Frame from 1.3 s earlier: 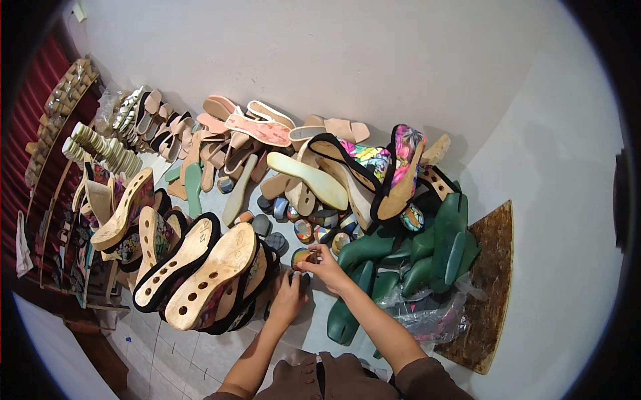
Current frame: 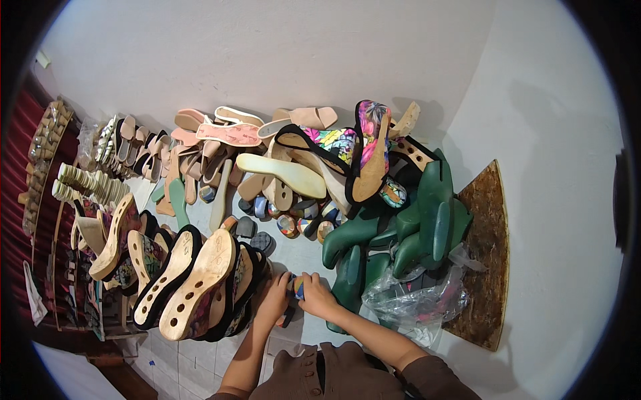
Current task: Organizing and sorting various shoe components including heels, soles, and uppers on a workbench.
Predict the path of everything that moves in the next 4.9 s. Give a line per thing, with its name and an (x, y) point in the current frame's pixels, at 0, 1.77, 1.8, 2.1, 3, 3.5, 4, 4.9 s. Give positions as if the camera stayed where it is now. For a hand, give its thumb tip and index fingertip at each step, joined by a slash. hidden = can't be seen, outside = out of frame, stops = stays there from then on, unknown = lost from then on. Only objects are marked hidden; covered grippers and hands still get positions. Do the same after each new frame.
yellow and red geometric block heel: hidden hidden hidden hidden (299, 253) (299, 265) (304, 271) (306, 287)
blue and cream geometric block heel: (306, 228) (306, 228) (306, 228) (306, 228) (306, 228) (308, 217) (307, 244) (317, 292)
left hand: (287, 296)/(289, 274) (280, 297)/(283, 277) (280, 297)/(284, 277) (287, 283)/(289, 264) (305, 270)/(286, 244) (309, 273)/(294, 255) (310, 283)/(300, 262) (309, 299)/(303, 271)
right hand: (302, 301)/(304, 274) (292, 282)/(299, 274) (293, 283)/(299, 274) (298, 263)/(296, 251) (294, 259)/(302, 240) (310, 225)/(310, 213) (308, 260)/(311, 232) (316, 306)/(317, 280)

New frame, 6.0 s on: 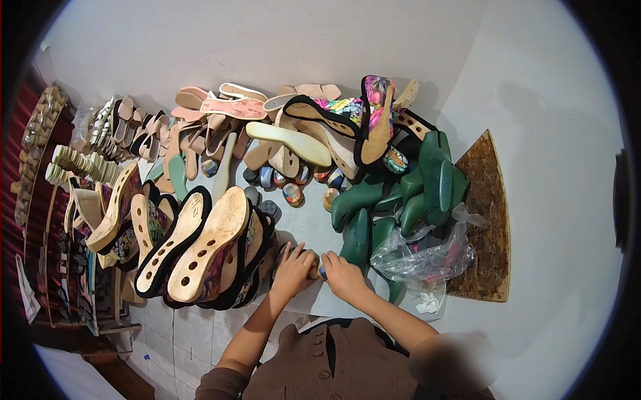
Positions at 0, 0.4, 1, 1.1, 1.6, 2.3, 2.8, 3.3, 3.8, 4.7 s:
patterned heel with dark tread: (268, 210) (268, 210) (268, 210) (268, 210) (268, 210) (268, 210) (268, 210) (268, 210) (296, 222) hidden
left hand: (313, 278)/(315, 256) (313, 278)/(315, 255) (308, 278)/(311, 246) (307, 277)/(309, 246) (306, 274)/(309, 247) (306, 268)/(308, 248) (310, 251)/(307, 222) (298, 233)/(281, 210) (299, 232)/(277, 210) (310, 230)/(292, 212)
right hand: (330, 277)/(326, 254) (330, 273)/(327, 258) (313, 279)/(315, 250) (312, 279)/(317, 251) (313, 276)/(319, 253) (315, 274)/(319, 247) (313, 242)/(312, 232) (277, 213)/(268, 207) (277, 209)/(274, 202) (263, 201)/(258, 193)

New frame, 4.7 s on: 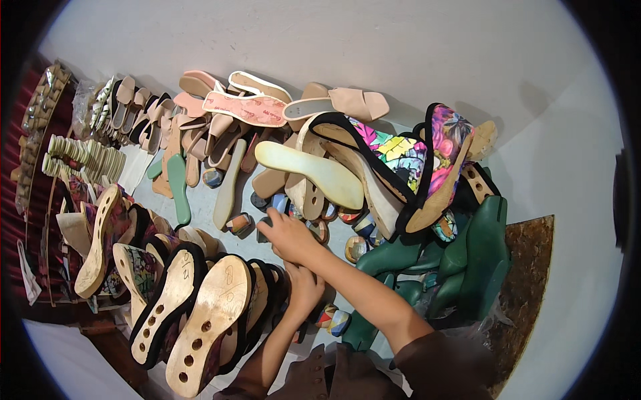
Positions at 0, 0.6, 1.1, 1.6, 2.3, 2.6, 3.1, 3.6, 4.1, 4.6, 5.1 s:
patterned heel with dark tread: hidden hidden hidden (327, 278) (325, 358) (316, 357) (315, 350) (315, 343) stops
orange and blue geometric block heel: (319, 231) hidden hidden (346, 265) (352, 353) (336, 357) (333, 346) (329, 339) stops
gray block heel: (264, 230) (266, 248) stops
left hand: (323, 272)/(305, 248) (302, 240)/(286, 221) (309, 250)/(303, 240) (335, 286)/(318, 266) (328, 363)/(330, 338) (314, 358)/(326, 342) (313, 350)/(331, 336) (311, 343)/(330, 330) (309, 342)/(327, 331) (309, 338)/(326, 329) (307, 337)/(327, 327)
right hand: (272, 235)/(266, 225) (304, 236)/(303, 228) (313, 237)/(314, 224) (349, 277)/(350, 243) (345, 362)/(351, 337) (331, 363)/(337, 344) (329, 352)/(335, 336) (326, 344)/(332, 327) stops

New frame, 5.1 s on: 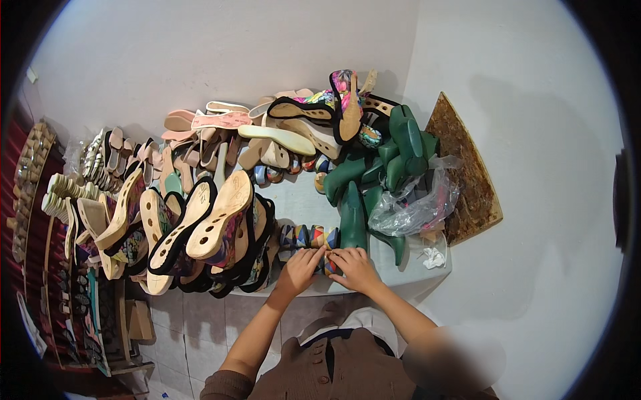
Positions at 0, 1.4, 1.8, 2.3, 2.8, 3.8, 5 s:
patterned heel with tan top: (320, 182) (320, 182) (320, 182) (323, 183) (307, 198) (313, 188) (295, 200)
blue multicolored block heel: (322, 168) (322, 168) (322, 168) (322, 168) (322, 168) (327, 189) (311, 197)
left hand: (314, 274)/(324, 246) (321, 277)/(321, 254) (317, 226)/(316, 211) (328, 205)/(319, 179) (315, 216)/(305, 192) (329, 210)/(316, 187) (307, 210)/(287, 198)
right hand: (333, 277)/(330, 255) (333, 276)/(330, 258) (324, 216)/(319, 206) (335, 195)/(335, 192) (346, 188)/(345, 185) (344, 192)/(342, 188) (318, 206)/(320, 187)

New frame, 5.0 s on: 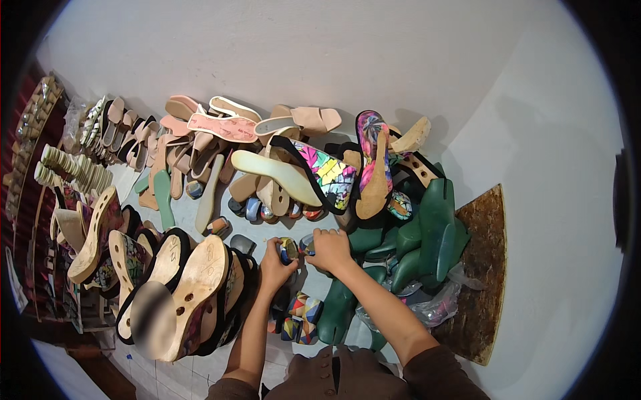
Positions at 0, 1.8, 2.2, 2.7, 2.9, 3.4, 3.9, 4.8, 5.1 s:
patterned heel with tan top: (286, 250) (277, 260) (277, 260) (277, 260) (277, 260) (277, 260) (277, 260) (286, 253) (285, 256)
blue multicolored block heel: (306, 245) (301, 278) (300, 277) (302, 279) (302, 279) (301, 277) (299, 283) (308, 285) (308, 285)
left hand: (297, 261)/(279, 242) (302, 283)/(304, 257) (298, 284)/(302, 258) (303, 288)/(306, 263) (303, 289)/(307, 265) (302, 288)/(307, 264) (301, 291)/(304, 269) (293, 263)/(280, 237) (294, 268)/(277, 240)
right hand: (311, 259)/(319, 238) (321, 285)/(317, 267) (312, 286)/(319, 264) (312, 289)/(323, 266) (315, 288)/(326, 270) (327, 283)/(325, 273) (328, 284)/(323, 274) (314, 232)/(309, 220) (315, 234)/(310, 225)

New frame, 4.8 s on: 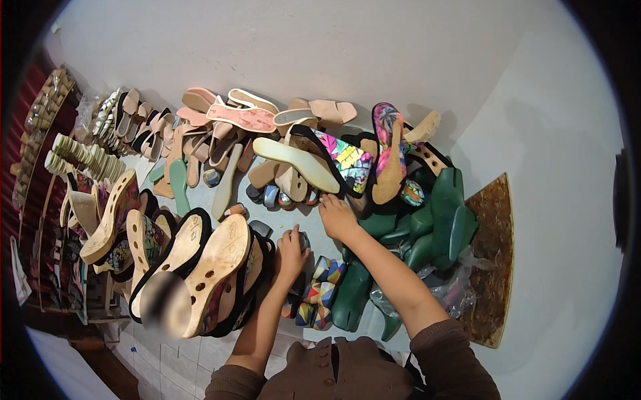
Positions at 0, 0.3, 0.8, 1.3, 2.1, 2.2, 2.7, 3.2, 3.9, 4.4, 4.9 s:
patterned heel with tan top: (299, 240) (298, 243) (301, 242) (305, 242) (300, 242) (301, 241) (300, 243) (300, 247) (293, 246) (292, 253) (293, 257)
red multicolored block heel: (329, 198) (329, 198) hidden hidden (314, 244) (313, 243) (310, 244) (308, 249) (304, 247) (302, 254) (302, 259)
left hand: (305, 251)/(294, 225) (306, 256)/(290, 228) (306, 256)/(293, 231) (310, 257)/(297, 231) (302, 257)/(300, 228) (302, 258)/(300, 228) (300, 258)/(300, 229) (309, 261)/(298, 228) (307, 265)/(296, 237) (306, 268)/(291, 239) (304, 275)/(290, 243)
right hand: (327, 220)/(322, 209) (328, 222)/(322, 214) (323, 209)/(318, 198) (331, 206)/(329, 199) (325, 252)/(306, 233) (321, 255)/(307, 232) (316, 254)/(313, 236) (313, 254)/(310, 238) (312, 251)/(303, 241) (311, 257)/(296, 243) (311, 259)/(296, 247)

